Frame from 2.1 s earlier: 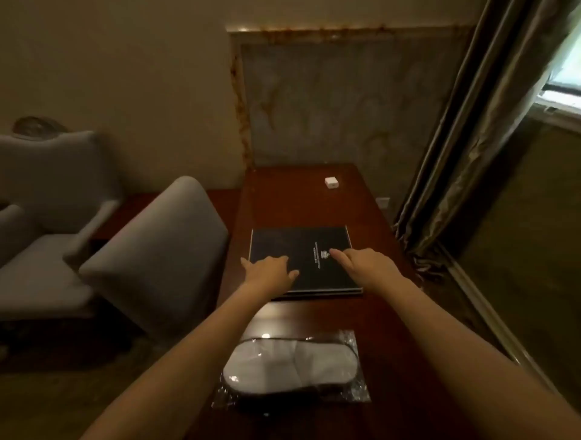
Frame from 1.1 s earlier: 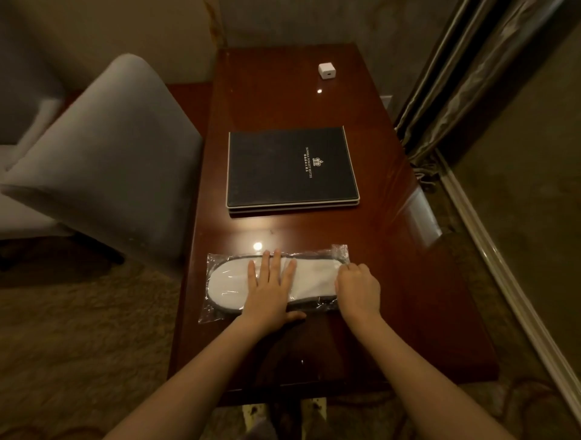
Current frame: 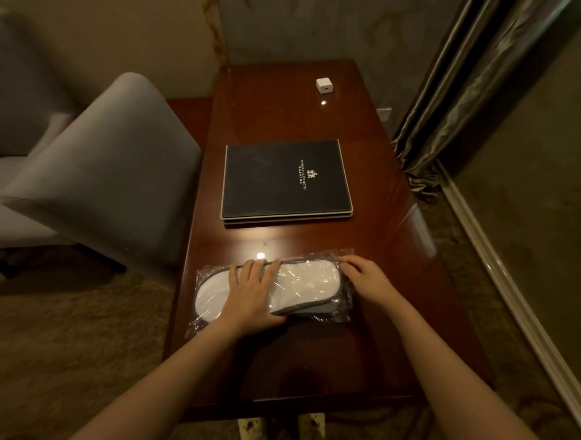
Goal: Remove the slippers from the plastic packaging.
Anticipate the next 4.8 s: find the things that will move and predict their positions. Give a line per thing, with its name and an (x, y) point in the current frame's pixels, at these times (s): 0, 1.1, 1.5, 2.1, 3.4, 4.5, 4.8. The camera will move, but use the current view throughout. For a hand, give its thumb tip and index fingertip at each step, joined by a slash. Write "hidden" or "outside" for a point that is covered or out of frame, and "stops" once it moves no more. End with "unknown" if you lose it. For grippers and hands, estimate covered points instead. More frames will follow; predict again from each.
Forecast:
stacked pair of white slippers: (270, 289) (341, 276) (412, 279) (417, 303) stops
white slipper with dark trim: hidden (276, 296) (276, 296) (276, 296) (249, 296) (233, 267) (229, 260)
clear plastic slipper bag: (271, 289) (272, 290) (273, 283) (269, 259) (249, 244) stops
clear plastic slipper bag: hidden (275, 306) (275, 306) (275, 306) (249, 298) (234, 259) (228, 255)
left hand: (292, 316)/(278, 257) (295, 313)/(272, 255) (294, 312)/(271, 258) (287, 276)/(272, 233) (283, 303)/(281, 262) (295, 244)/(274, 203) (284, 243)/(267, 200)
right hand: (339, 265)/(332, 260) (370, 301)/(363, 247) (424, 320)/(452, 273) (335, 288)/(347, 281) (304, 291)/(314, 289) (356, 194)/(354, 201) (346, 188)/(342, 182)

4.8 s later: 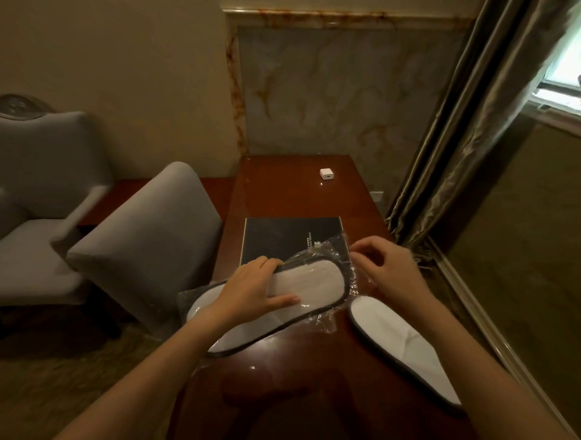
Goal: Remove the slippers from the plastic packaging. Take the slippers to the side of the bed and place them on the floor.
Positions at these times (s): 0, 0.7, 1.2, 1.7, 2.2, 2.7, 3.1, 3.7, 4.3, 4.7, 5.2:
stacked pair of white slippers: (406, 347) (406, 347) (406, 347) (406, 347) (406, 347) (406, 347) (406, 347) (410, 329) (408, 325) (148, 280) outside
white slipper with dark trim: (270, 304) (285, 300) (287, 301) (318, 285) (344, 299) (388, 285) (370, 301) (343, 319) (323, 315) (131, 315) outside
clear plastic slipper bag: (267, 301) (277, 303) (278, 306) (281, 304) (280, 313) (263, 340) (256, 359) (256, 359) (256, 359) (256, 359) hidden
left hand: (303, 298)/(287, 264) (303, 300)/(294, 261) (295, 297)/(295, 260) (304, 297)/(296, 256) (305, 307)/(303, 277) (270, 341)/(270, 309) (316, 320)/(293, 288) (335, 319)/(320, 304) (313, 314)/(301, 300) (146, 308)/(136, 295) outside
right hand: (351, 256)/(348, 251) (341, 269)/(346, 272) (344, 268)/(334, 271) (367, 244)/(360, 248) (342, 279)/(334, 268) (392, 269)/(383, 260) (384, 290)/(382, 282) (385, 348)/(414, 314) (385, 330)/(406, 300) (202, 273)/(226, 231) outside

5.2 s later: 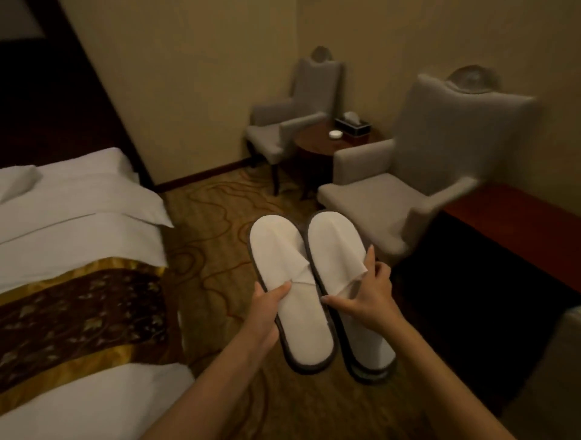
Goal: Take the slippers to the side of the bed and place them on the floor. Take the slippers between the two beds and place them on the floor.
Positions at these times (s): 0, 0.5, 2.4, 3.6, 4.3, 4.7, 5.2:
stacked pair of white slippers: (349, 292) (268, 200) (182, 268) hidden hidden hidden hidden
white slipper with dark trim: (290, 290) (223, 225) (202, 288) outside hidden hidden hidden
left hand: (292, 284)/(278, 273) (223, 218)/(212, 218) (203, 286)/(195, 294) (69, 439)/outside unknown
right hand: (318, 297)/(372, 243) (270, 203)/(276, 196) (190, 273)/(180, 275) (58, 395)/(35, 420) unknown

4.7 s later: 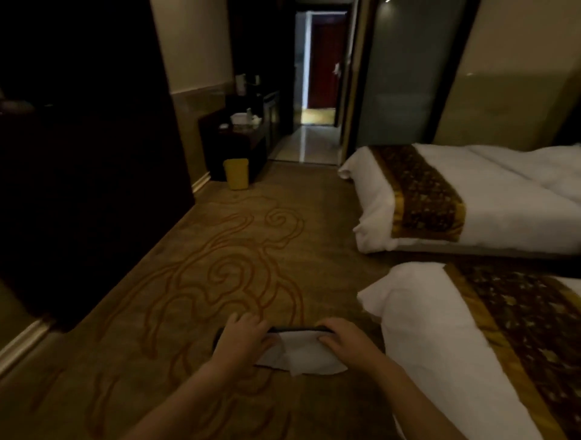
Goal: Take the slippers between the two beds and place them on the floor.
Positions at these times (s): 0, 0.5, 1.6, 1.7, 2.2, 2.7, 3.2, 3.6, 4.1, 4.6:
white slipper with dark trim: (286, 350) (374, 220) (435, 198) (446, 201) (500, 219) (503, 291) (508, 316) (525, 314) (533, 321) (533, 318)
white slipper with dark trim: hidden hidden hidden hidden hidden hidden hidden (505, 313) (508, 315) (515, 302)
left hand: (277, 337)/(271, 326) (358, 224)/(371, 212) (426, 199)/(446, 193) (436, 201)/(457, 195) (489, 218)/(511, 217) (493, 286)/(513, 289) (498, 311)/(518, 314) (513, 311)/(533, 312) (519, 315)/(537, 317) (511, 299)/(515, 302)
right hand: (318, 334)/(312, 329) (396, 213)/(394, 209) (431, 205)/(448, 197) (442, 207)/(459, 199) (493, 224)/(515, 220) (496, 295)/(516, 294) (497, 320)/(523, 320) (528, 313)/(549, 321) (497, 318)/(521, 321) (517, 305)/(519, 308)

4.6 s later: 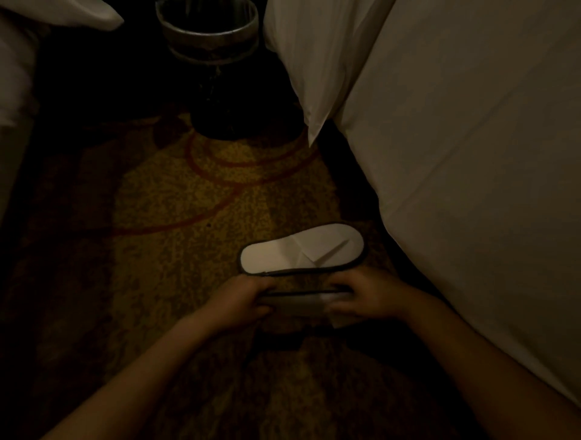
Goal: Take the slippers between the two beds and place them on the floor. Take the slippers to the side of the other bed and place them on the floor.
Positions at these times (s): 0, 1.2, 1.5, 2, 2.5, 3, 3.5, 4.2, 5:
white slipper with dark trim: (302, 249) (302, 249) (302, 249) (304, 249) (284, 224) (267, 251) (296, 256) (293, 253) hidden
white slipper with dark trim: (304, 302) (322, 336) stops
left hand: (273, 303)/(280, 293) (303, 321)/(301, 298) (299, 295)/(294, 261) (274, 258)/(272, 232) (246, 202)/(209, 161) (229, 237)/(233, 220) (268, 238)/(274, 226) (256, 239)/(247, 221) unknown
right hand: (325, 300)/(320, 293) (336, 306)/(339, 296) (332, 294)/(335, 280) (306, 256)/(310, 228) (297, 209)/(298, 207) (302, 247)/(330, 192) (326, 273)/(315, 222) (306, 275)/(302, 224) unknown

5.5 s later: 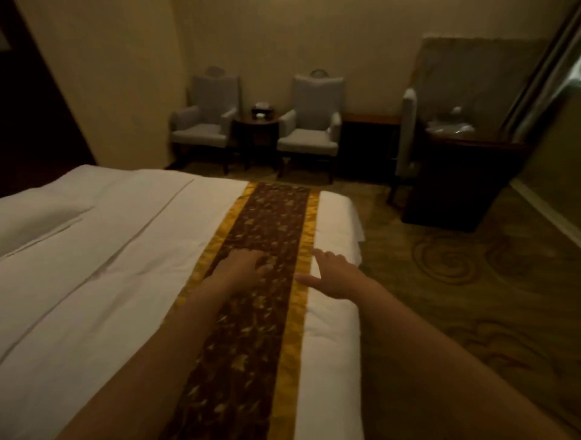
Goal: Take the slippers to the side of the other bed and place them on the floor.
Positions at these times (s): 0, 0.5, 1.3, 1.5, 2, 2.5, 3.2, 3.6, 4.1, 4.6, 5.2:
stacked pair of white slippers: hidden hidden hidden hidden hidden hidden (257, 210) (257, 210) (257, 210) (256, 224) (261, 210)
left hand: (271, 264)/(262, 259) (410, 226)/(394, 219) (399, 156)/(389, 154) (386, 148)/(377, 147) (344, 134)/(335, 134) (314, 122)/(306, 123) (272, 133)/(265, 137) (258, 155)/(252, 158) (256, 212)/(252, 217) (259, 227)/(258, 231) (256, 214)/(253, 218)
right hand: (292, 275)/(309, 248) (439, 233)/(443, 220) (415, 155)/(417, 150) (402, 146)/(401, 141) (361, 127)/(356, 126) (324, 113)/(317, 112) (271, 127)/(264, 130) (253, 151)/(247, 154) (250, 209)/(244, 212) (256, 225)/(248, 227) (253, 211)/(247, 213)

